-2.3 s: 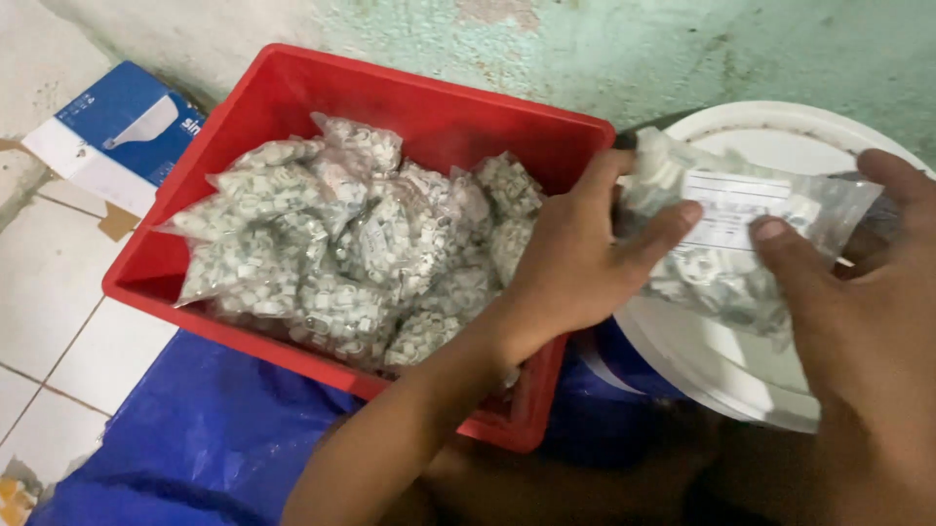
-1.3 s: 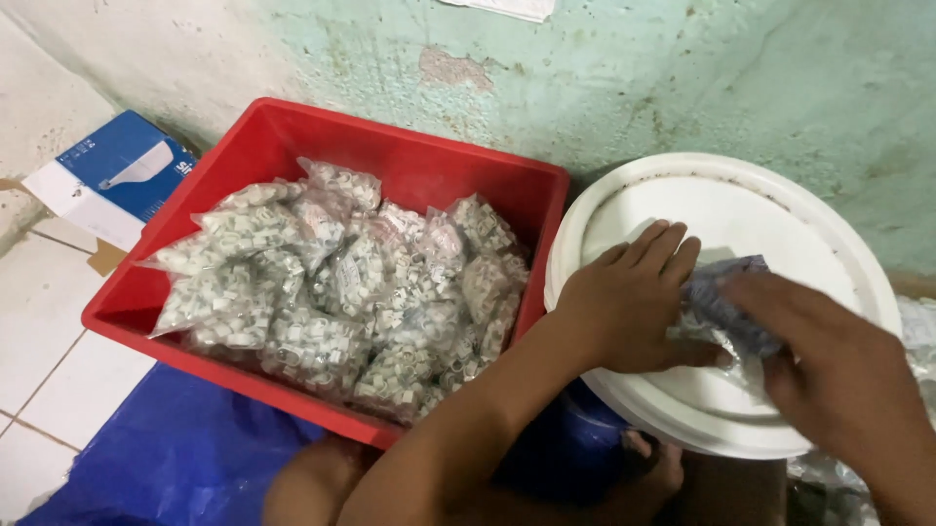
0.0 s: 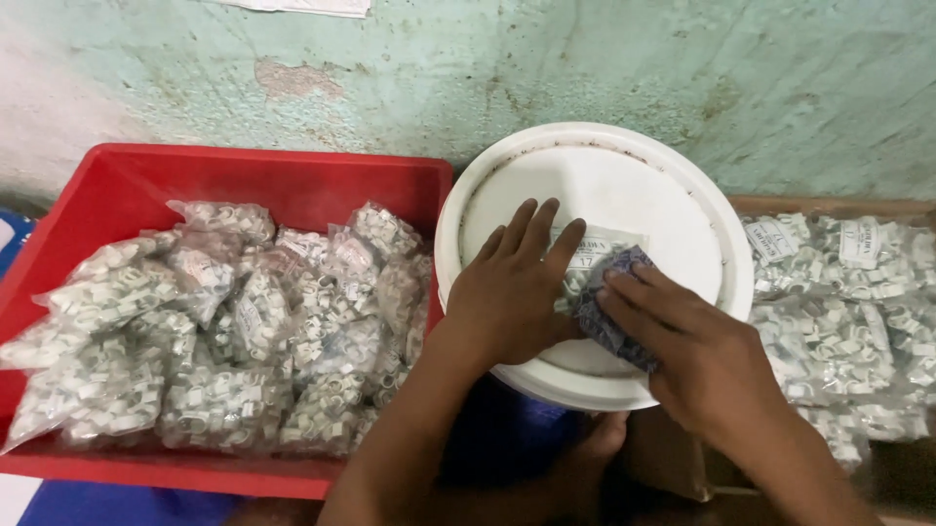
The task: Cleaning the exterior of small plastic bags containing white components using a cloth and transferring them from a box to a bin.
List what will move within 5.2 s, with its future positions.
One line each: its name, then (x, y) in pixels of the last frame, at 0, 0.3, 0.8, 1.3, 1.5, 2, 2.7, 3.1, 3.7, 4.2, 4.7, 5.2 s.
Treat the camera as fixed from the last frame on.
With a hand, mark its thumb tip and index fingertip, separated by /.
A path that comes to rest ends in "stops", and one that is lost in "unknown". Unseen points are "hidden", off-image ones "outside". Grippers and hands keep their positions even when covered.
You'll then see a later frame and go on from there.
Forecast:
dark blue patterned cloth: (617, 304) (619, 248) (605, 270) (626, 310) (610, 273) (623, 307) (613, 276) (619, 311) (629, 322) (623, 249) (610, 267) (629, 319)
left hand: (587, 326)/(578, 223) (608, 326)/(576, 224) (607, 330)/(572, 220) (580, 325)/(566, 216) (607, 328)/(564, 215) (585, 325)/(563, 219) (605, 329)/(564, 219) (598, 323)/(562, 219) (588, 330)/(563, 220) (606, 331)/(564, 219) (605, 331)/(566, 222) (589, 331)/(564, 220)
right hand: (669, 354)/(606, 297) (642, 268)/(599, 219) (638, 288)/(585, 242) (674, 368)/(604, 313) (646, 301)/(592, 252) (674, 360)/(610, 305) (664, 310)/(603, 262) (671, 374)/(608, 302) (682, 376)/(621, 316) (667, 284)/(606, 221) (647, 294)/(594, 240) (665, 379)/(622, 314)

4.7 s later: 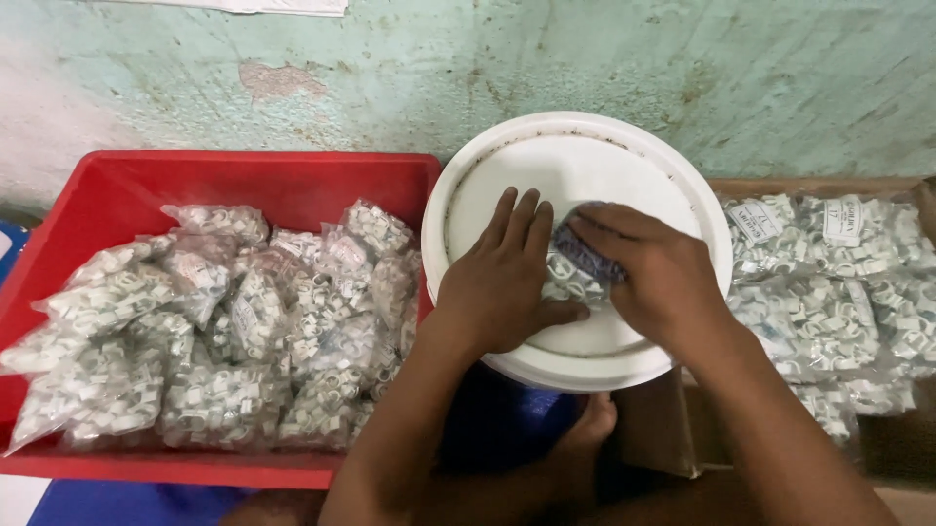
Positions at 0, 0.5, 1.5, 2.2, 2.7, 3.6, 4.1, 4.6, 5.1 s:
clear plastic bag of white clips: (575, 266) (574, 259) (574, 263) (554, 277) (564, 277) (560, 273) (558, 251) (559, 269) (556, 263)
dark blue patterned cloth: (588, 248) (607, 298) (610, 275) (627, 300) (590, 248) (556, 223) (571, 291) (547, 207) (593, 264)
left hand: (585, 311)/(545, 207) (570, 312)/(542, 205) (589, 313)/(546, 205) (551, 247)/(534, 226) (587, 314)/(544, 211) (601, 323)/(512, 201) (562, 321)/(516, 205) (598, 318)/(515, 203) (599, 320)/(516, 206)
right hand: (625, 274)/(571, 222) (644, 356)/(599, 293) (657, 316)/(604, 248) (669, 348)/(619, 284) (631, 278)/(570, 228) (590, 234)/(538, 199) (623, 338)/(554, 282) (586, 209)/(543, 221) (635, 312)/(593, 232)

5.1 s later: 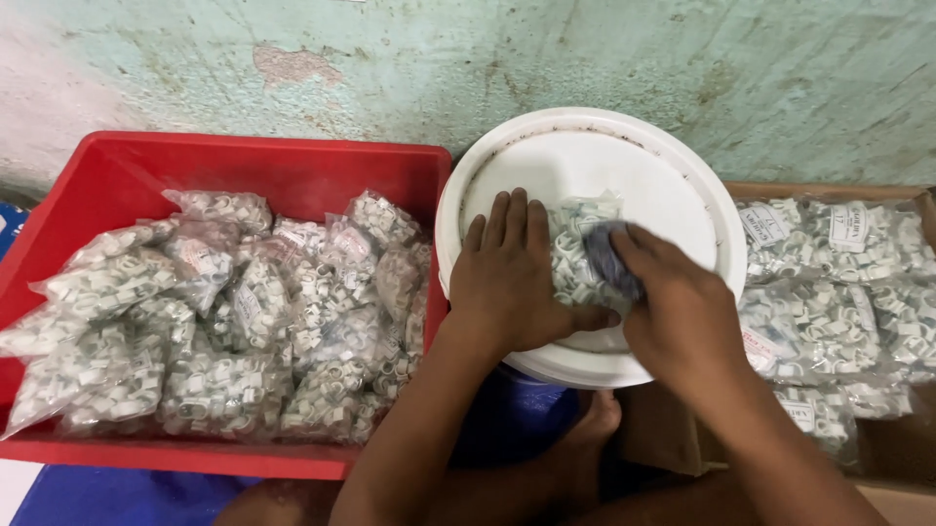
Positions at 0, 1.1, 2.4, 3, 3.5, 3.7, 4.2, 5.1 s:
clear plastic bag of white clips: (575, 259) (577, 267) (575, 260) (595, 247) (595, 255) (602, 251) (597, 254) (606, 264)
dark blue patterned cloth: (613, 260) (587, 219) (597, 265) (662, 245) (567, 217) (611, 196) (681, 267) (642, 179)
left hand: (618, 316)/(535, 200) (618, 319)/(534, 201) (616, 328)/(538, 200) (567, 282)/(541, 203) (568, 273)/(577, 262) (567, 278)/(576, 261) (574, 282)/(576, 267) (534, 256)/(554, 215)
right hand: (654, 310)/(614, 229) (610, 234)/(569, 193) (622, 289)/(577, 254) (701, 287)/(655, 223) (593, 223)/(555, 210) (638, 207)/(609, 194) (721, 299)/(666, 272) (672, 296)/(656, 235)

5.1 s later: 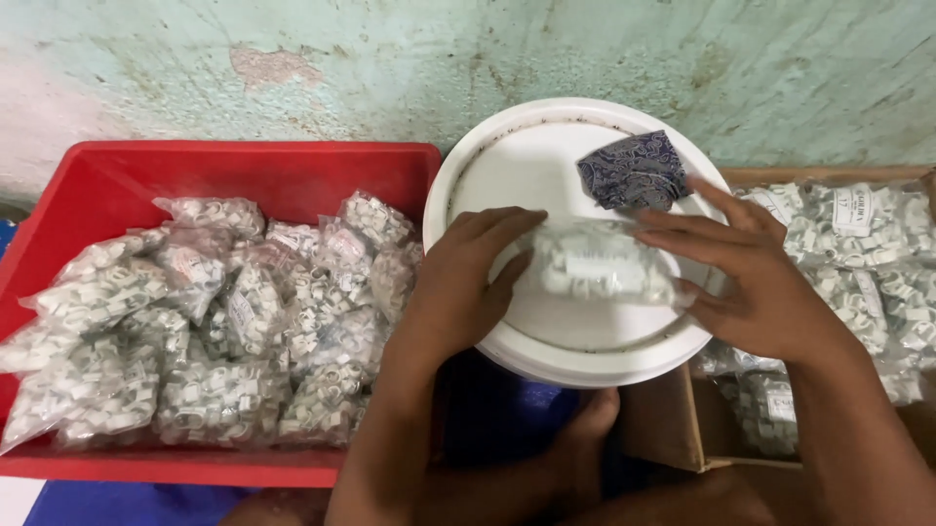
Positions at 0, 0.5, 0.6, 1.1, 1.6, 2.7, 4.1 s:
clear plastic bag of white clips: (597, 262) (572, 253) (579, 257) (584, 260) (582, 265) (585, 260) (551, 246)
dark blue patterned cloth: (633, 171) (633, 171) (633, 171) (611, 223) (591, 224) (639, 306) (526, 225)
left hand: (522, 256)/(541, 213) (539, 235)/(516, 188) (561, 259)/(560, 198) (569, 272)/(544, 201) (587, 303)/(546, 198) (583, 309)/(554, 202) (587, 296)/(518, 189)
right hand: (667, 293)/(648, 230) (708, 204)/(692, 172) (672, 230)/(650, 156) (646, 277)/(621, 222) (646, 246)/(574, 201) (701, 362)/(625, 287) (555, 246)/(502, 231)

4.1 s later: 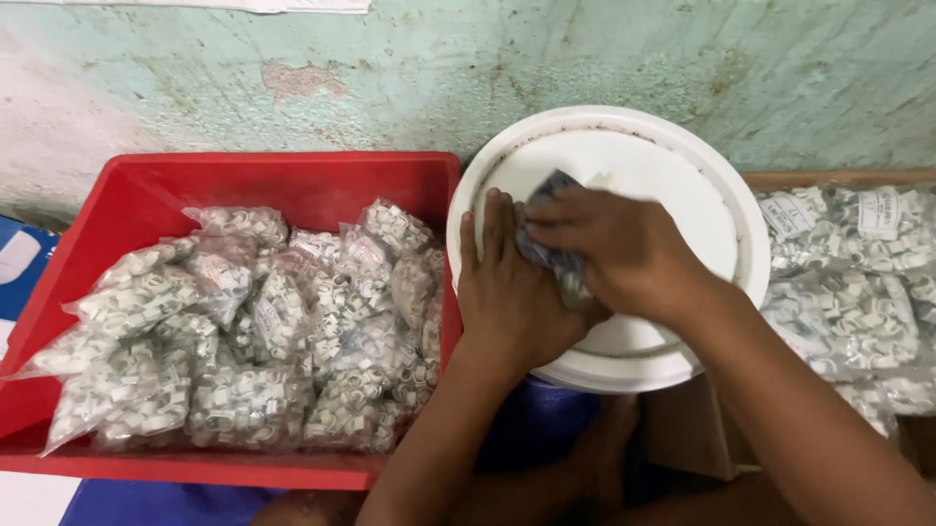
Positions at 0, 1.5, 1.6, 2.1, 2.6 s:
clear plastic bag of white clips: (578, 251) (629, 257) (670, 255) outside (907, 410)
dark blue patterned cloth: (551, 231) (625, 170) stops
left hand: (614, 300)/(545, 195) (539, 264)/(537, 193) (589, 275)/(553, 195) (935, 359)/(906, 347) (868, 409)/(856, 411)
right hand: (582, 251)/(529, 236) (663, 302)/(642, 259) (741, 295)/(722, 250) outside outside

